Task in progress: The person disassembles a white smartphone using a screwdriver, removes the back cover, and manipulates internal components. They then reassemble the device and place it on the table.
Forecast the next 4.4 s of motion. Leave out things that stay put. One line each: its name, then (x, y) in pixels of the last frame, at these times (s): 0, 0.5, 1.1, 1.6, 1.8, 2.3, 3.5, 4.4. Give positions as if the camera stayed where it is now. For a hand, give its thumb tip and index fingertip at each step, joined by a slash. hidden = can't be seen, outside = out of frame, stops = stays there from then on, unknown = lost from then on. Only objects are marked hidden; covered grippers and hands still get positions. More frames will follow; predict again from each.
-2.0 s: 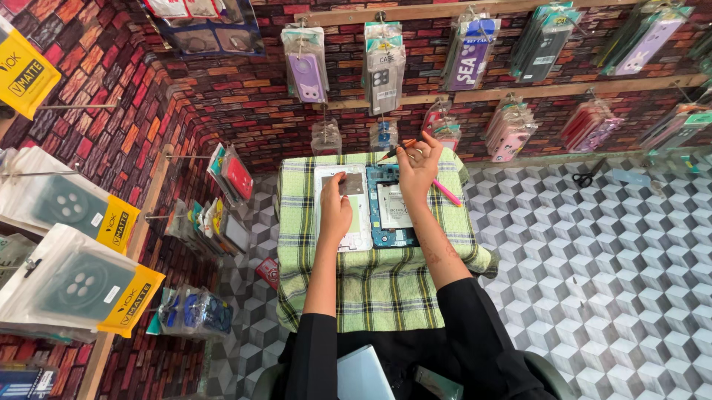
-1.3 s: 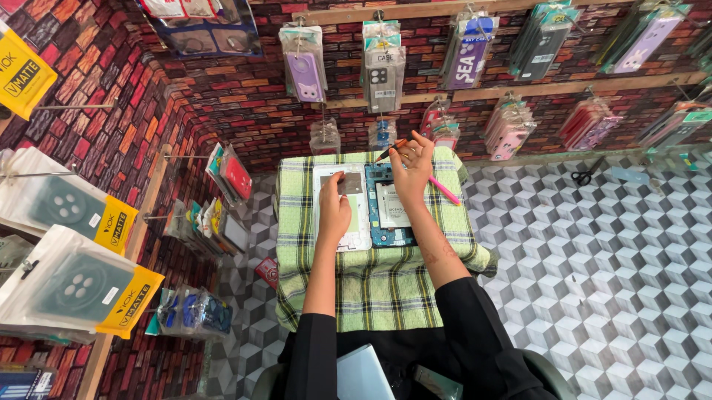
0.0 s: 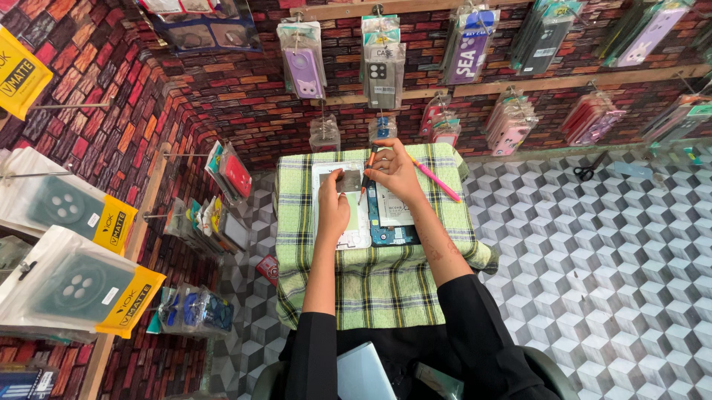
small orange-handled brush: (367, 171) (367, 171) (368, 172) (368, 172) (368, 173) (368, 172) (371, 169) (384, 159)
left hand: (341, 195)/(340, 170) (342, 196)/(340, 170) (342, 195)/(340, 170) (343, 195)/(341, 170) (347, 194)/(342, 171) (348, 196)/(343, 171) (357, 202)/(346, 171) (354, 201)/(343, 170)
right hand: (367, 172)/(375, 144) (367, 172)/(375, 145) (368, 172)/(376, 144) (368, 172)/(375, 144) (367, 173)/(375, 143) (369, 172)/(376, 143) (368, 172)/(376, 143) (386, 154)/(404, 128)

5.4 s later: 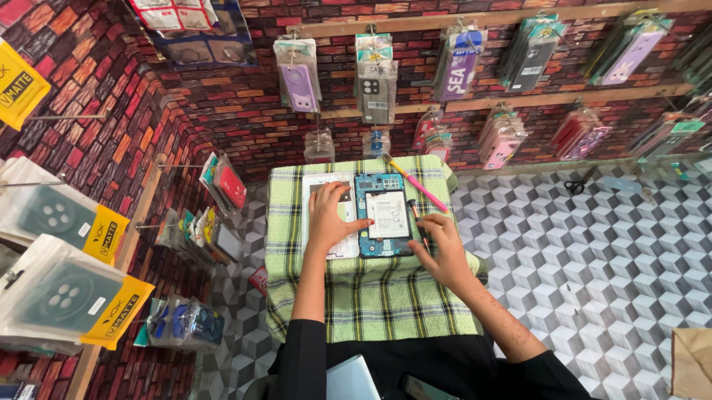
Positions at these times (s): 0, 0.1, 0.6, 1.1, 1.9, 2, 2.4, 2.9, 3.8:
left hand: (372, 226)/(348, 190) (373, 226)/(348, 190) (373, 227)/(350, 193) (373, 227)/(351, 194) (362, 208)/(352, 197) (358, 205)/(352, 196) (351, 212)/(352, 196) stops
right hand: (412, 243)/(420, 224) (402, 258)/(409, 234) (400, 258)/(403, 247) (401, 253)/(403, 243) (400, 250)/(404, 243) (401, 251)/(405, 243) (404, 247)/(406, 239) (396, 259)/(400, 245) (399, 252)/(401, 241)

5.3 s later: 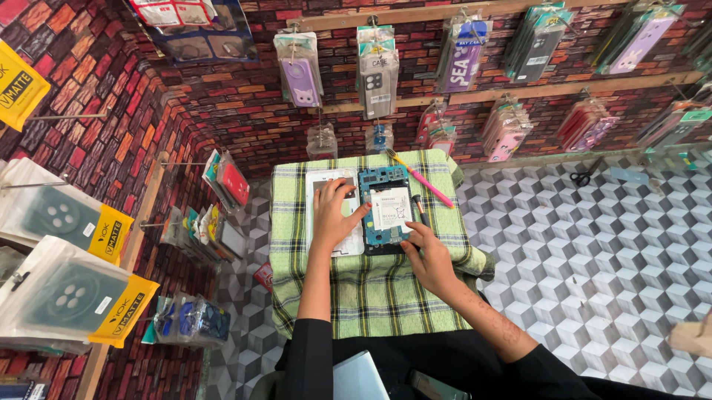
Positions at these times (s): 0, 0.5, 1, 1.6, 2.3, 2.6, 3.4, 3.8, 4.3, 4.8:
left hand: (371, 207)/(354, 191) (372, 209)/(353, 191) (370, 212)/(355, 192) (365, 213)/(353, 191) (366, 215)/(351, 210) (366, 215)/(351, 214) (369, 217)/(351, 216) stops
right hand: (405, 243)/(409, 223) (402, 248)/(400, 221) (396, 253)/(392, 225) (391, 256)/(393, 228) (383, 263)/(396, 225) (387, 258)/(395, 226) (395, 254)/(390, 240) (400, 256)/(391, 242) (405, 255)/(395, 241) (403, 252)/(396, 237)

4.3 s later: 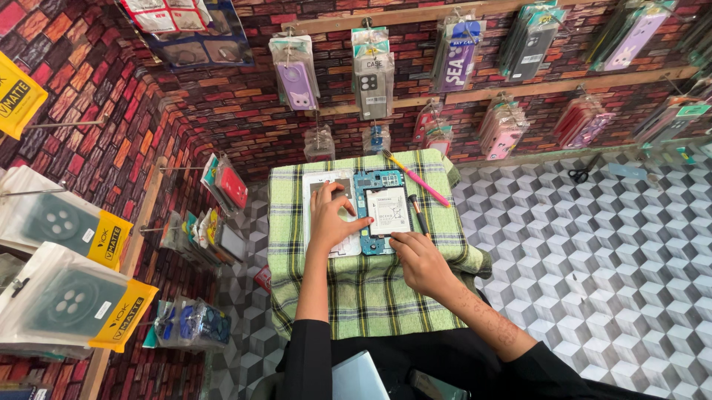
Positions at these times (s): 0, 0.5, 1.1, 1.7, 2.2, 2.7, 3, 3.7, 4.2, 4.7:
black smartphone: (435, 387) (435, 387) (435, 387) (435, 387) (435, 387) (435, 387) (444, 395) (409, 341) (413, 326) (415, 372)
left hand: (369, 223)/(348, 218) (371, 219)/(350, 216) (372, 220)/(350, 216) (372, 217)/(360, 189) (375, 211)/(361, 187) (374, 211)/(361, 187) (376, 211)/(361, 187) (379, 212)/(360, 187) (378, 210)/(361, 186) (359, 201)/(362, 186)
right hand: (404, 255)/(393, 241) (401, 251)/(395, 237) (399, 252)/(394, 238) (390, 260)/(392, 240) (388, 261)/(392, 240) (400, 362)/(398, 324) outside/(403, 359) (373, 326)/(380, 341) (381, 288)/(387, 321) (382, 361)/(391, 351)

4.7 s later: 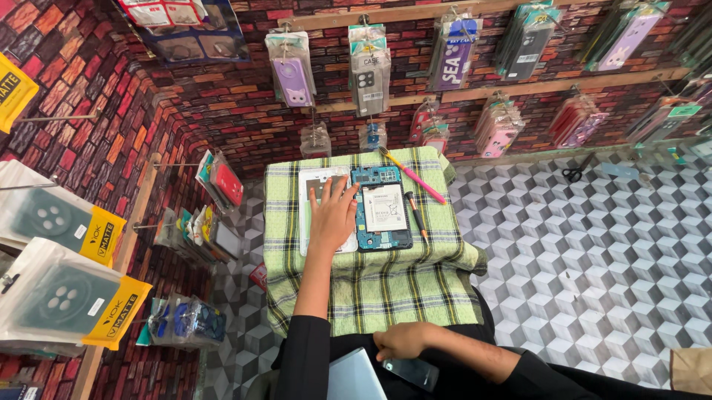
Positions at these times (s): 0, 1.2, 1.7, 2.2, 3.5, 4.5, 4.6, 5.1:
left hand: (353, 200)/(356, 186) (338, 211)/(342, 208) (345, 214)/(342, 211) (346, 213)/(345, 211) (340, 210)/(340, 207) (342, 213)/(345, 211) (343, 212)/(344, 209) (327, 202)/(326, 199)
right hand: (377, 361)/(386, 350) (382, 276)/(383, 249) stops

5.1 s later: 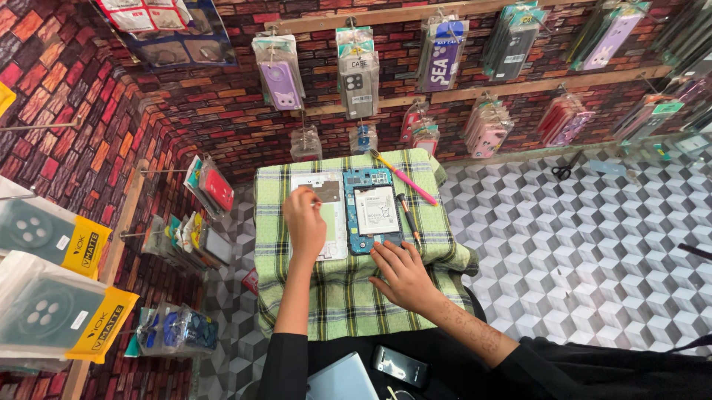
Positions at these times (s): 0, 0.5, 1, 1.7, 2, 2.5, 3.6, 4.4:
white back cover: (318, 216) (318, 216) (310, 235) (351, 231) (367, 215) (371, 212) stops
left hand: (317, 205)/(316, 203) (282, 206)/(280, 204) (276, 204)/(273, 206) (277, 204)/(274, 206) (274, 203)/(273, 205) (271, 199)/(271, 201) (297, 201)/(290, 199) (370, 192)/(348, 168)
right hand: (372, 279)/(374, 251) (353, 296)/(345, 269) (349, 297)/(336, 281) (377, 274)/(383, 245) (385, 255)/(408, 220) (394, 239)/(398, 227) (391, 239)/(385, 251) (392, 246)/(412, 265)

